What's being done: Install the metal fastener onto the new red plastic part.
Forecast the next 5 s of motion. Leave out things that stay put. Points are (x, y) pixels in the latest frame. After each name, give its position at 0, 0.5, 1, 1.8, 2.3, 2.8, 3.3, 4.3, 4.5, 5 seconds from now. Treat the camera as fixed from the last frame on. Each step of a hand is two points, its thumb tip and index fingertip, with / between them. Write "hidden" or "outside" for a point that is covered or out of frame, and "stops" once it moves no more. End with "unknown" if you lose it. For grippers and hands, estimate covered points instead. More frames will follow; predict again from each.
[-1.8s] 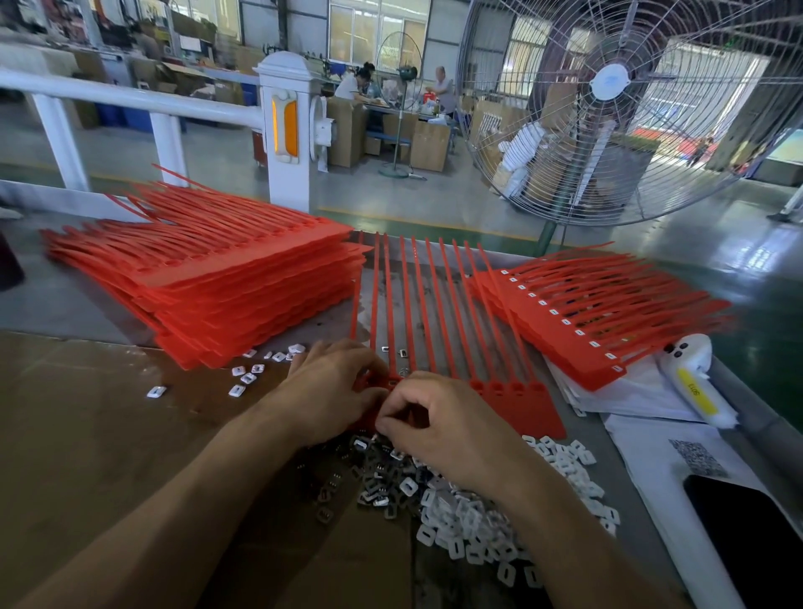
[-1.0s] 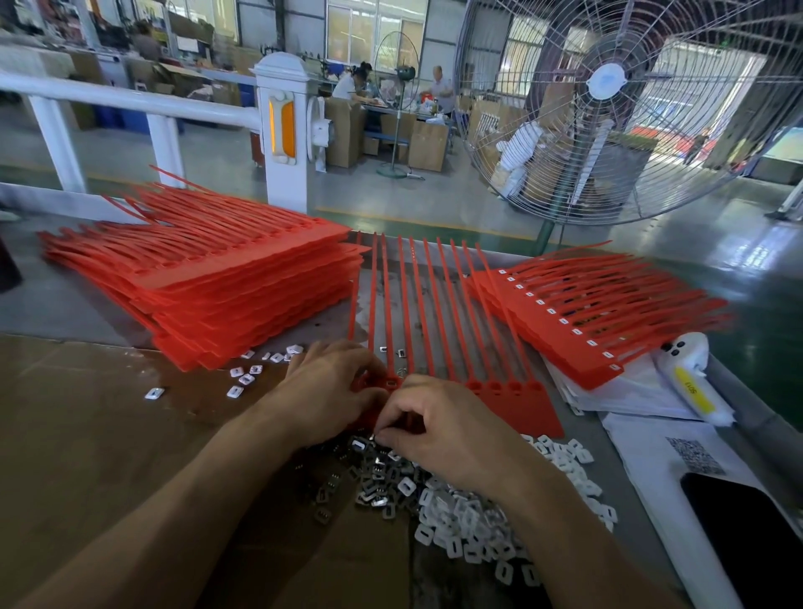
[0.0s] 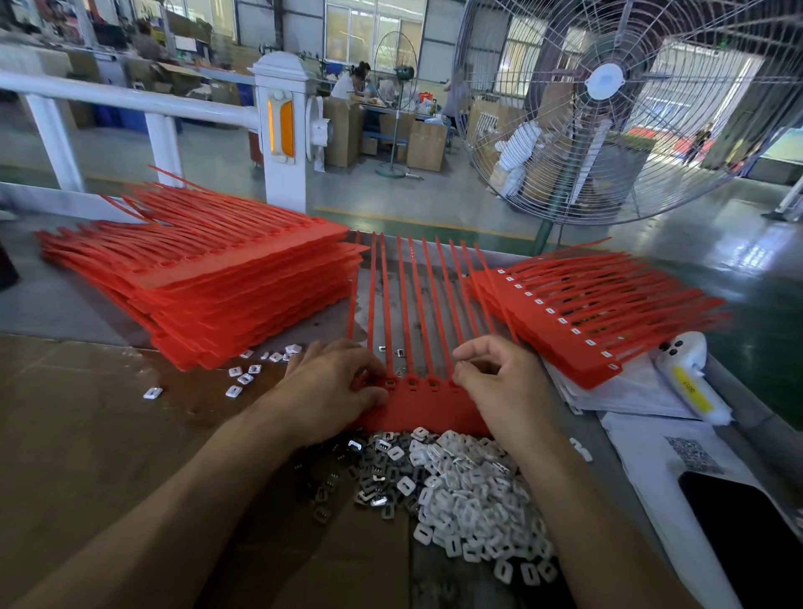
small metal fastener: (454, 363) (449, 361) (462, 359) (453, 380) hidden hidden hidden hidden hidden hidden
small metal fastener: hidden hidden hidden hidden hidden hidden hidden (396, 412) (392, 411) (413, 382)
right hand: (456, 363)/(452, 358) (453, 356)/(447, 361) (466, 360)/(457, 363) (458, 372)/(456, 380) (460, 371)/(457, 373) (409, 394)/(410, 400) (375, 450)/(378, 438) (395, 402)/(385, 400) (395, 406)/(386, 406) (414, 378)/(409, 383)

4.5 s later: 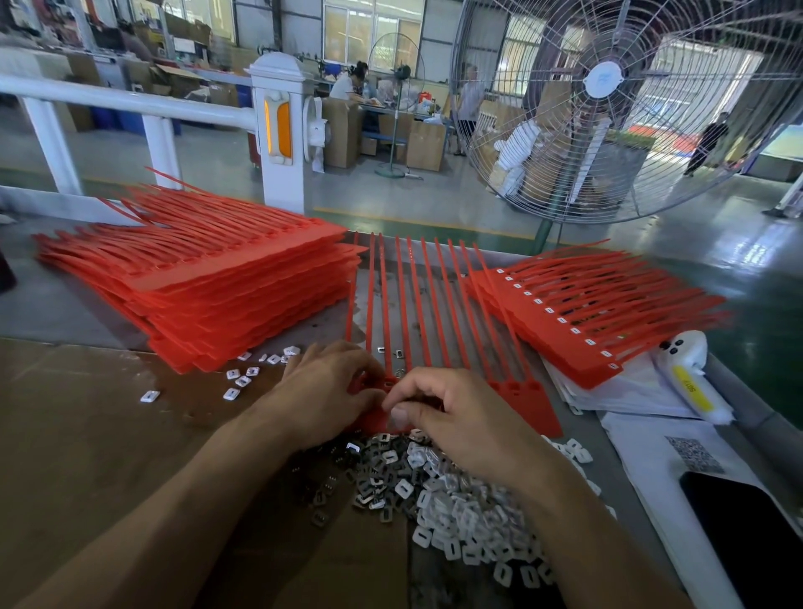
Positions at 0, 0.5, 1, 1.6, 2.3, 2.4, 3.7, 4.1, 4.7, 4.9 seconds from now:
small metal fastener: (390, 412) (411, 382) (475, 357) (477, 381) hidden hidden hidden hidden hidden hidden
small metal fastener: hidden hidden hidden hidden hidden hidden hidden hidden (448, 364) (496, 370)
right hand: (393, 407)/(383, 407) (412, 379)/(407, 383) (474, 350)/(474, 360) (482, 370)/(476, 382) (474, 367)/(477, 374) (477, 366)/(479, 372) (366, 436)/(380, 435) (370, 436)/(376, 437) (456, 351)/(449, 365) (500, 354)/(497, 371)

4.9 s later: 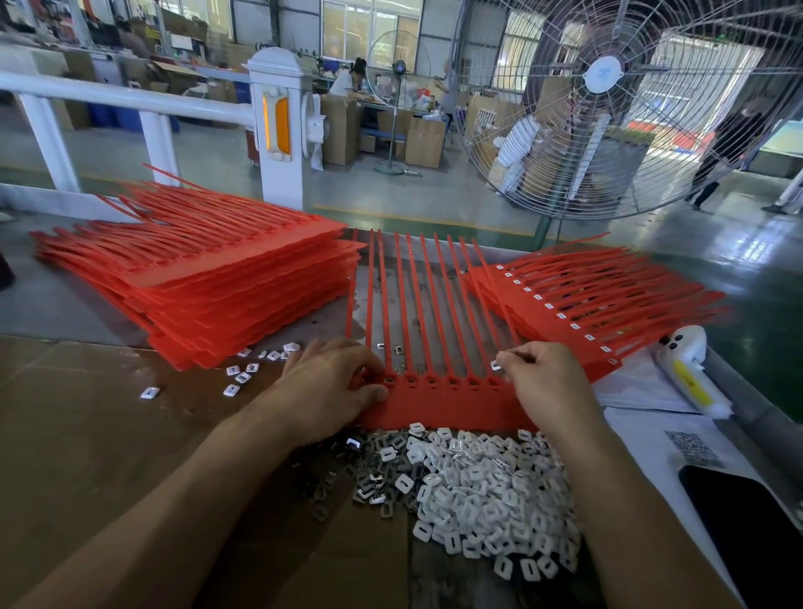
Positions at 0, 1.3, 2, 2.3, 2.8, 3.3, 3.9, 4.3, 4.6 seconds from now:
small metal fastener: hidden hidden hidden hidden hidden hidden (485, 366) (510, 370) (515, 377)
right hand: (500, 349)/(496, 367) (492, 367)/(492, 378) (491, 364)/(495, 377) (491, 369)/(492, 376) (392, 425)/(397, 421) (384, 431)/(390, 434) (490, 352)/(480, 355) (511, 364)/(510, 373) (521, 368)/(514, 376)

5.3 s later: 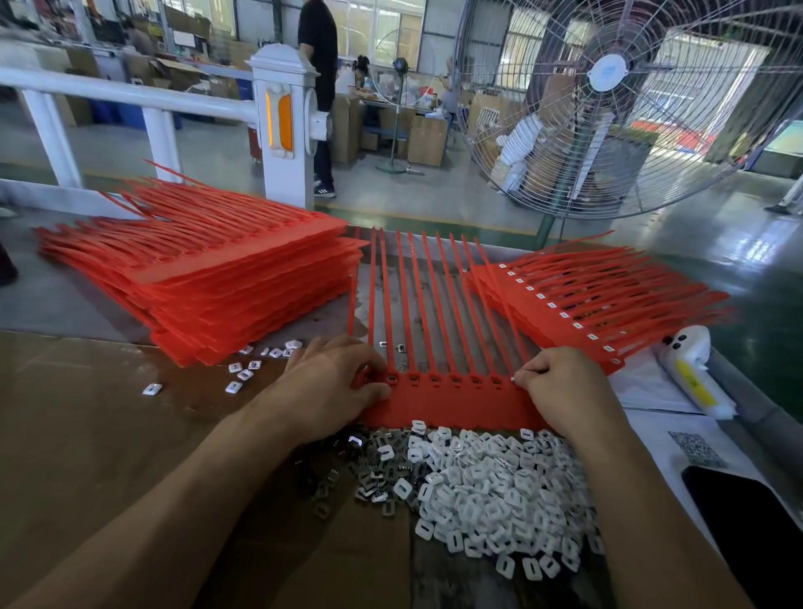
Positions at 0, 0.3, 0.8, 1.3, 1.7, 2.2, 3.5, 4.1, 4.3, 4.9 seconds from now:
small metal fastener: hidden hidden hidden hidden hidden hidden (465, 355) (537, 348) (543, 354) (537, 380)
right hand: (516, 374)/(516, 385) (517, 371)/(518, 375) (519, 362)/(518, 368) (391, 426)/(394, 421) (390, 436)/(397, 434) (398, 418)/(395, 414) (466, 349)/(453, 344) (538, 342)/(533, 347) (544, 347)/(542, 358) (538, 371)/(536, 385)

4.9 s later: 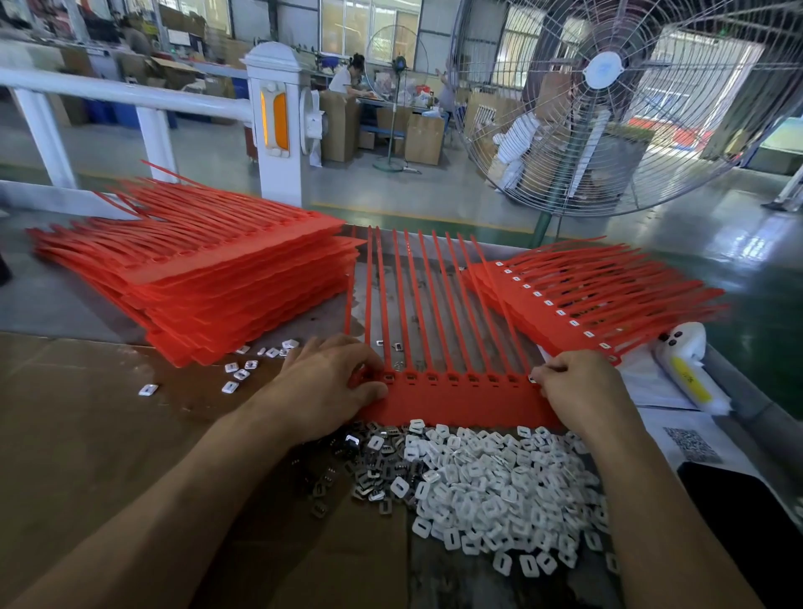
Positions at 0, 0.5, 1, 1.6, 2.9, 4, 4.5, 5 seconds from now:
small white plastic cap: hidden hidden hidden hidden hidden hidden (428, 393) (427, 368)
left hand: (388, 381)/(387, 361) (387, 381)/(386, 361) (389, 381)/(386, 360) (388, 382)/(386, 360) (388, 383)/(388, 360) (388, 381)/(386, 360) (387, 381)/(387, 357) (397, 356)/(398, 344)
right hand: (534, 369)/(532, 383) (532, 367)/(532, 378) (542, 362)/(538, 378) (439, 361)/(443, 376) (399, 417)/(395, 416) (417, 456)/(422, 431) (428, 390)/(414, 393) (429, 369)/(417, 350)

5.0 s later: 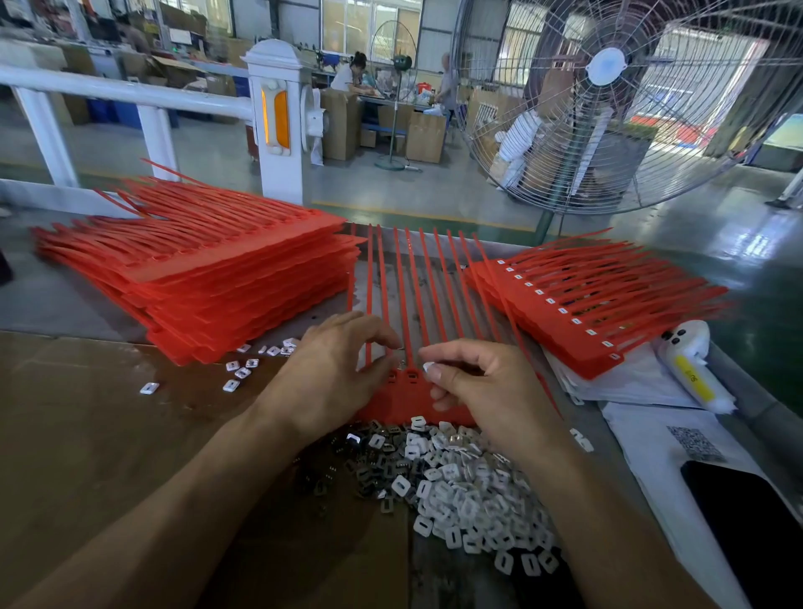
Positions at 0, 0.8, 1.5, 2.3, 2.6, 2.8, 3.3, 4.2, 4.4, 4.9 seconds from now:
small white plastic cap: (429, 367) (402, 358) (346, 370) (347, 371) (347, 373) (348, 373) hidden hidden hidden hidden
small white plastic cap: (418, 423) (418, 423) (417, 424) (417, 426) (417, 400) (416, 389) (417, 375) (356, 365) (355, 366) (366, 375)
left hand: (398, 354)/(399, 343) (406, 363)/(406, 353) (346, 368)/(355, 364) (354, 364)/(342, 371) (354, 367)/(339, 377) (353, 367)/(338, 376) (408, 374)/(411, 365) (376, 362)/(370, 359) (373, 365)/(368, 362) (355, 360)/(373, 358)
right hand: (431, 367)/(419, 349) (427, 365)/(417, 353) (417, 419)/(416, 419) (411, 414)/(419, 415) (414, 393)/(418, 397) (417, 380)/(418, 382) (418, 366)/(414, 354) (441, 356)/(434, 352) (432, 363)/(427, 367) (445, 357)/(440, 364)

